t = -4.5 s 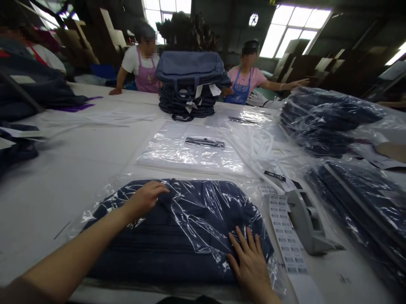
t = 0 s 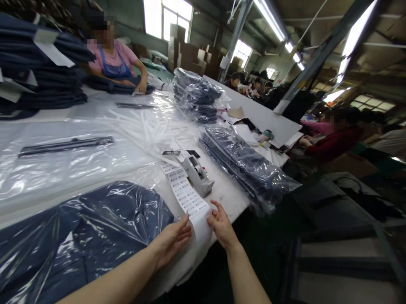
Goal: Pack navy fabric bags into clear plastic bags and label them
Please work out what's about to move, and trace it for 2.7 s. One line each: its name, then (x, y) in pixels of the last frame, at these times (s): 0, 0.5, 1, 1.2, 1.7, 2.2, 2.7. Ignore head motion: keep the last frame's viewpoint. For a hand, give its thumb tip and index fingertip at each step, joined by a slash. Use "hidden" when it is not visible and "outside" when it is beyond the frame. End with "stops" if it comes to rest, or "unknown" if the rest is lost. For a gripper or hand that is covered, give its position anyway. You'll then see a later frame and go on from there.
barcode label sheet: (186, 194) (179, 190) (181, 186) (178, 187) (156, 190) stops
small barcode sticker: hidden hidden (190, 206) (194, 203) (113, 225) outside outside
left hand: (188, 214)/(192, 221) (185, 201)/(188, 200) (183, 199)/(188, 198) (181, 193)/(187, 193) outside/(111, 301) outside outside
right hand: (206, 217)/(209, 203) (191, 209)/(191, 201) (193, 204)/(190, 207) (199, 201)/(196, 205) (113, 219)/(123, 198) outside outside

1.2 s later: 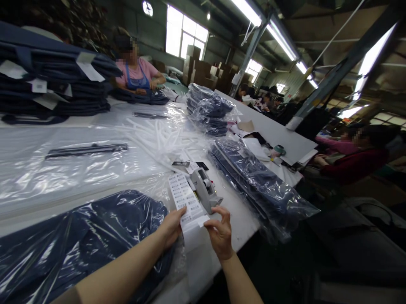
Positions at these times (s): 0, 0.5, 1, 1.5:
barcode label sheet: (187, 201) (165, 204) stops
small barcode sticker: (203, 222) (121, 241) outside outside
left hand: (189, 208)/(195, 208) outside outside outside
right hand: (208, 221)/(205, 225) (122, 235)/(133, 211) outside (4, 290)/(5, 273)

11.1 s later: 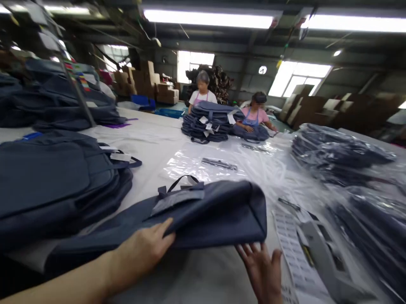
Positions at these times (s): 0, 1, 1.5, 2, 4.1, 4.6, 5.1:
navy fabric bag: (178, 218) (206, 281) (190, 289) (198, 250) (224, 243) (184, 251) (208, 236)
left hand: (158, 243)/(168, 241) outside outside (183, 224)/(193, 223) unknown

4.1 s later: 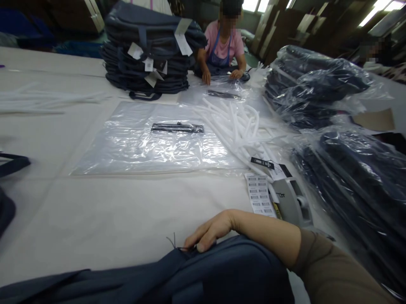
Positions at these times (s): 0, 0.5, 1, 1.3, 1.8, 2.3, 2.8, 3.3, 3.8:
navy fabric bag: (178, 277) (120, 301) (166, 245) (147, 265) (151, 295) (152, 290) (138, 294) (139, 287) (149, 260)

